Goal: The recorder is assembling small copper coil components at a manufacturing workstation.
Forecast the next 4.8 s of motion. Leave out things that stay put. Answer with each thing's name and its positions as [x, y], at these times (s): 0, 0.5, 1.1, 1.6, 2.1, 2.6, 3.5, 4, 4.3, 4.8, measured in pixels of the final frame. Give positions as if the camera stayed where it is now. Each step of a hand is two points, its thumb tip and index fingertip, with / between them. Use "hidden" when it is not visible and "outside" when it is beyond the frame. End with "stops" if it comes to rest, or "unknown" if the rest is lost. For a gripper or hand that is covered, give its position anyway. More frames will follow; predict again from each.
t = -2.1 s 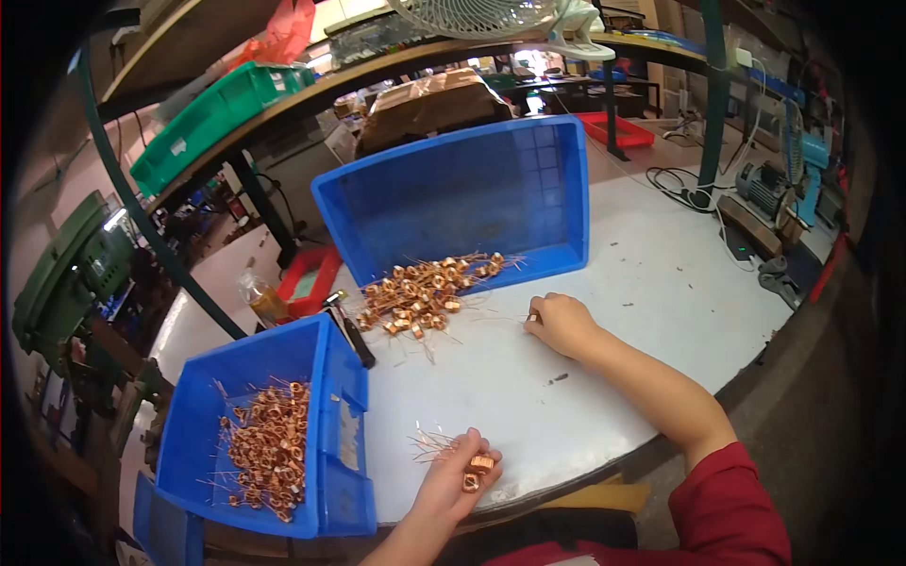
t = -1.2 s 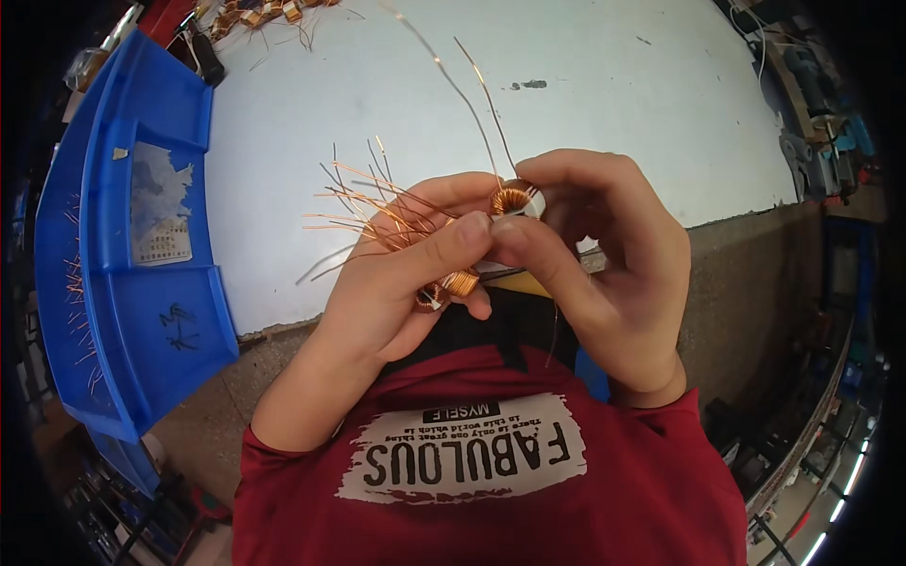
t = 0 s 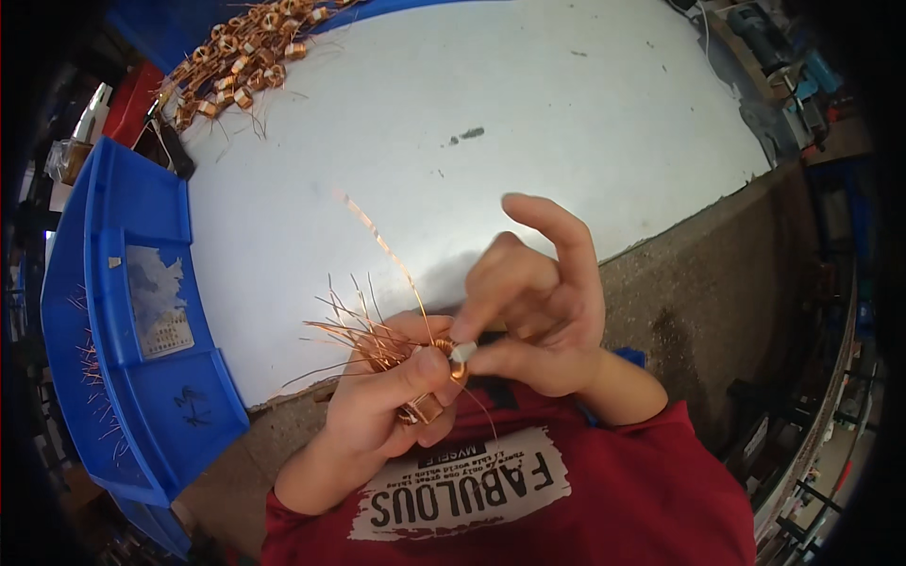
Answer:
bunch of copper coils: [419, 403] [439, 396] [443, 368] [449, 383] [400, 406] [477, 376] [396, 242] [396, 229] [342, 226] [330, 283]
copper coil with wire leads: [453, 359] [479, 340] [490, 348] [502, 373] [425, 373] hidden hidden hidden hidden hidden
left hand: [433, 353]/[457, 305] [456, 335]/[468, 301] [485, 352]/[477, 333] [501, 381]/[486, 360] [410, 390]/[409, 342] [524, 385]/[532, 332] [448, 229]/[438, 235] [423, 213]/[410, 225] [345, 176]/[367, 192] [301, 215]/[327, 240]
right hand: [469, 394]/[500, 211] [471, 396]/[468, 234] [468, 344]/[462, 272] [519, 309]/[492, 329] [751, 231]/[735, 243] [678, 200]/[653, 227] [609, 143]/[584, 173] [513, 112]/[506, 143] [431, 2]/[430, 20] outside

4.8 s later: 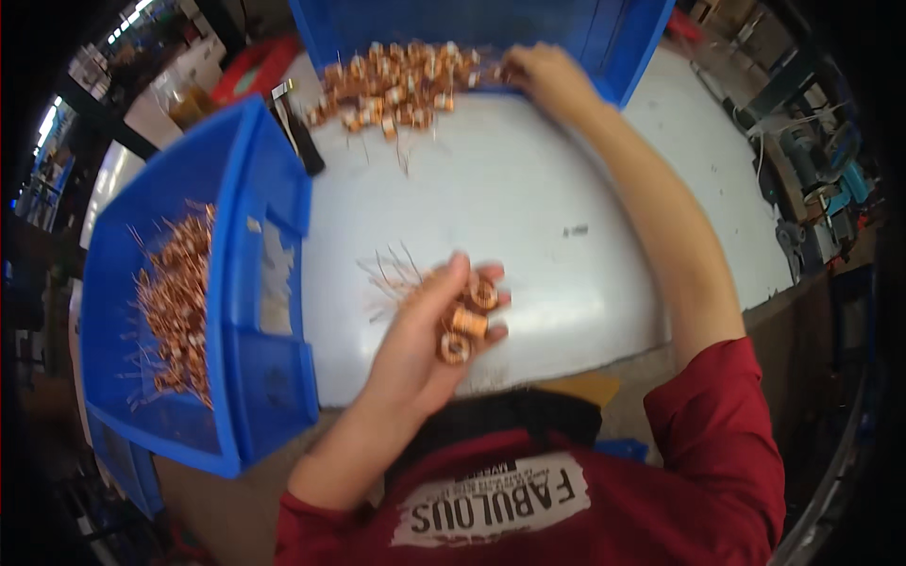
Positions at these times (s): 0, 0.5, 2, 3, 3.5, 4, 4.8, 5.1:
bunch of copper coils: [467, 323] [477, 340] [516, 418] [519, 405] [531, 444] [486, 435] hidden hidden
copper coil with wire leads: [510, 71] [637, 135] [561, 396] [561, 395] [574, 440] [518, 420] hidden hidden
left hand: [455, 262]/[477, 289] [511, 322]/[511, 304] [543, 401]/[552, 376] [564, 412]/[559, 388] [574, 454]/[563, 437] [513, 437]/[501, 412] unknown
right hand: [518, 74]/[509, 61] [668, 125]/[665, 111] [574, 439]/[589, 313] [555, 405]/[555, 341] [596, 390]/[572, 407] [739, 313]/[729, 320] [708, 296]/[695, 310] [702, 295]/[687, 310]

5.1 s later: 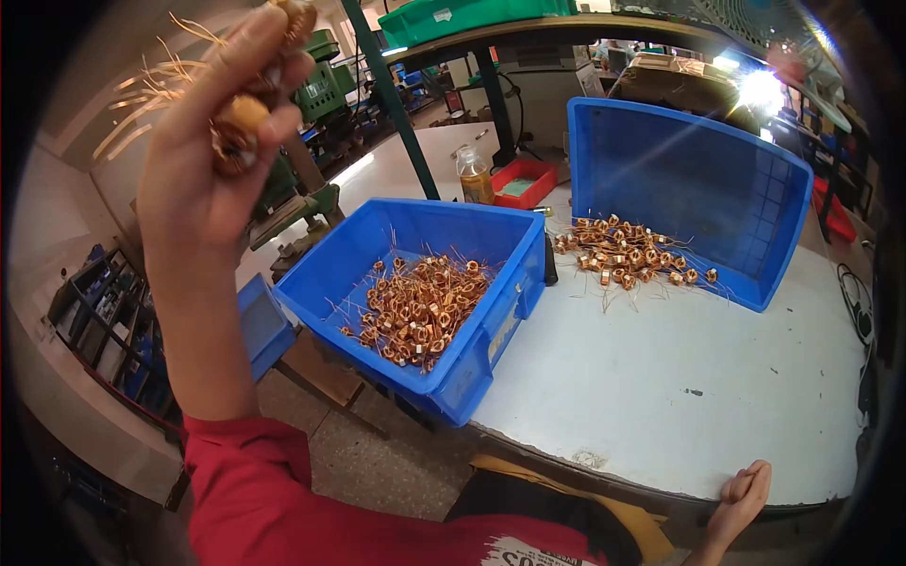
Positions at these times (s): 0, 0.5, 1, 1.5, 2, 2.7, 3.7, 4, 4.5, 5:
bunch of copper coils: [243, 120] [288, 125] hidden hidden hidden hidden hidden hidden hidden hidden
copper coil with wire leads: [711, 276] [711, 276] [711, 276] [711, 276] [756, 247] [613, 434] [626, 453] [620, 447] [626, 453] [618, 466]
left hand: [252, 33]/[299, 22] [311, 76]/[320, 75] [475, 282]/[486, 277] [605, 494]/[621, 484] [611, 462]/[611, 458] [600, 440]/[612, 421] [611, 473]/[624, 462] [616, 452]/[632, 443] [616, 470]/[629, 457] [607, 489]/[613, 471]

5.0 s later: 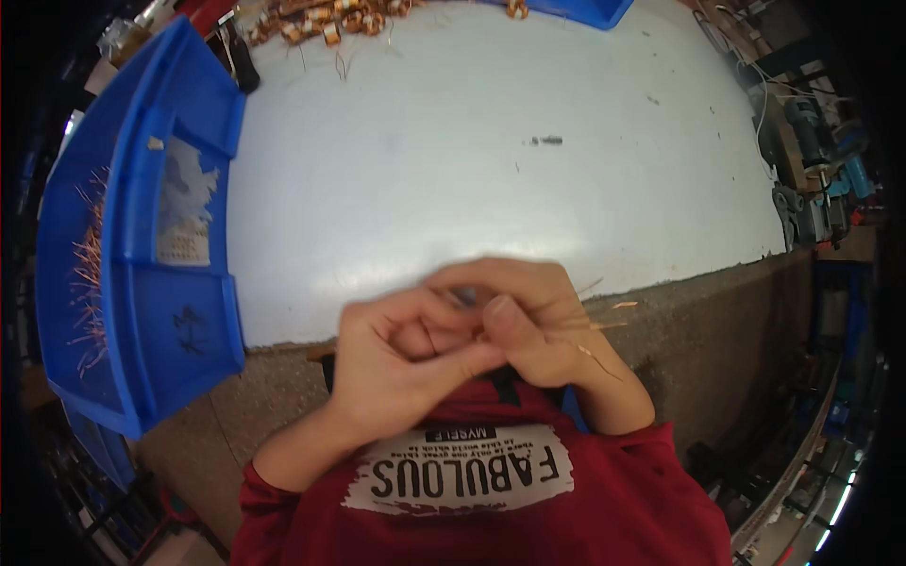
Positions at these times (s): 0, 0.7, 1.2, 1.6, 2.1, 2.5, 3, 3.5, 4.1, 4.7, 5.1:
copper coil with wire leads: [484, 334] [413, 403] [400, 309] [393, 307] [384, 306] [400, 309] [421, 321] [416, 320] [419, 323] [419, 370] [386, 388]
copper coil with wire leads: outside outside [526, 1] [641, 27] [465, 260] [458, 300] [479, 330] [486, 316] [485, 319] [465, 373] [418, 400]
left hand: [486, 363]/[480, 334] [412, 419]/[409, 385] [490, 289]/[473, 302] [460, 265]/[473, 252] [455, 269]/[465, 236] [433, 304]/[450, 264] [470, 325]/[488, 286] [475, 337]/[482, 290] [489, 333]/[474, 303] [493, 385]/[476, 364] [426, 420]/[427, 383]
right hand: [471, 312]/[442, 285] [702, 164]/[683, 180] [532, 14]/outside [644, 44]/[646, 19] [514, 268]/[516, 218] [466, 357]/[457, 225] [506, 366]/[525, 191] [474, 403]/[470, 213] [459, 333]/[454, 250] [524, 307]/[500, 335] [743, 218]/[705, 245]

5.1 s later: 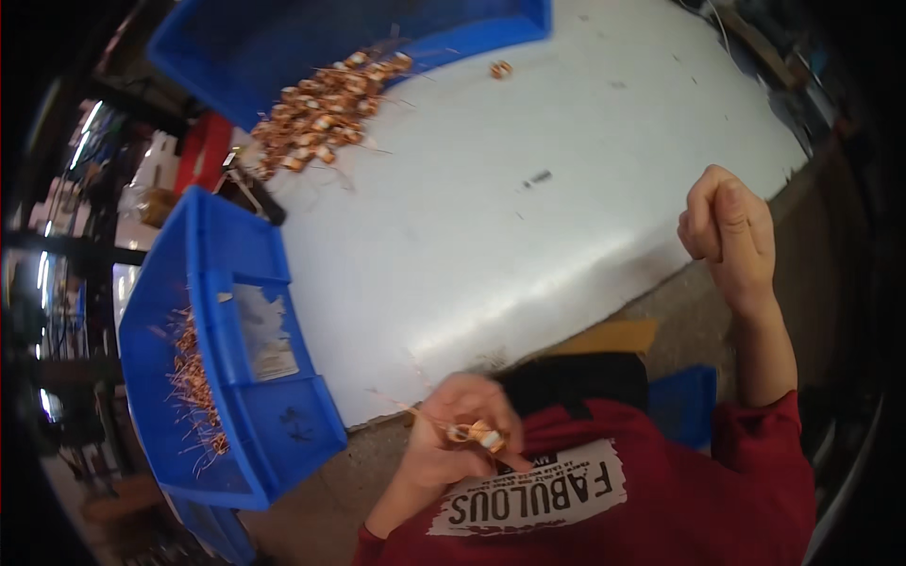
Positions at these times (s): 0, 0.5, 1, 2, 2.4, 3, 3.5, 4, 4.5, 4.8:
copper coil with wire leads: [460, 433] [482, 386] [503, 338] hidden hidden hidden hidden hidden hidden hidden
copper coil with wire leads: [500, 69] [492, 67] [527, 269] [519, 349] [540, 347] [547, 356] [536, 385] [467, 415] hidden hidden
left hand: [492, 452]/[488, 422] [506, 377]/[518, 404] [486, 294]/[510, 269] [503, 346]/[537, 301] [531, 345]/[542, 318] [544, 364]/[539, 339] [560, 391]/[540, 379] [487, 433]/[472, 405] [546, 337]/[530, 346] [485, 279]/[478, 299]
right hand: [719, 172]/[695, 217] [501, 67]/[490, 53] [529, 297]/[529, 244] [542, 412]/[505, 270] [557, 374]/[546, 245] [574, 397]/[532, 267] [531, 359]/[504, 355] [771, 162]/[762, 182] [558, 130]/[557, 171] [401, 56]/[403, 56]

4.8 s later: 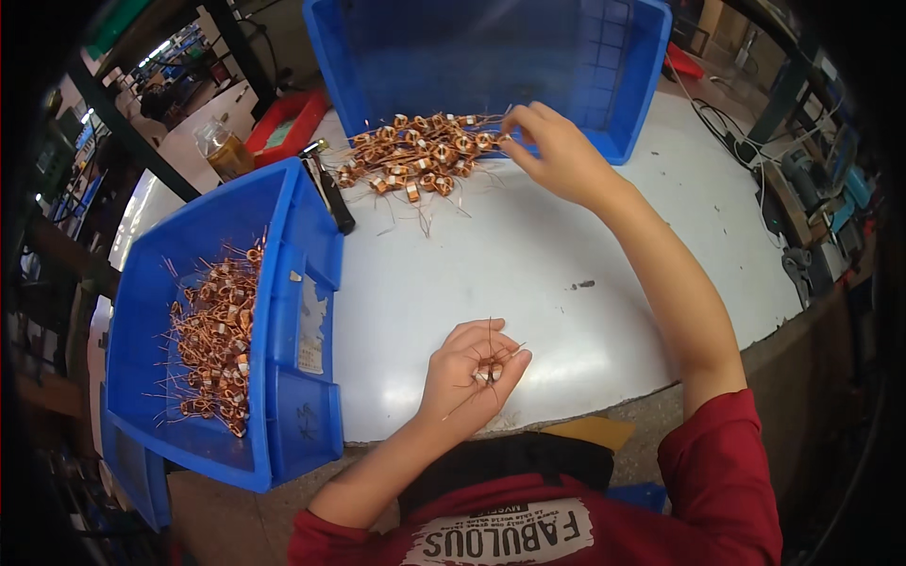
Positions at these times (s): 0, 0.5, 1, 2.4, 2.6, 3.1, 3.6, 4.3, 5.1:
copper coil with wire leads: [503, 141] [483, 128] [551, 154] [564, 380] [553, 394] [548, 412] [559, 427] [571, 430] [582, 452]
left hand: [522, 357]/[511, 372] [504, 370]/[488, 380] [467, 323]/[459, 337] [539, 379]/[534, 363] [542, 389]/[536, 364] [515, 416]/[536, 384] [528, 435]/[549, 399] [555, 441]/[560, 417] [565, 473]/[563, 450]
right hand: [519, 144]/[519, 144] [494, 150]/[489, 119] [550, 175]/[549, 154] [566, 378]/[569, 347] [564, 399]/[562, 373] [548, 454]/[559, 365] [557, 477]/[563, 357] [547, 483]/[566, 377] [567, 427]/[540, 427]

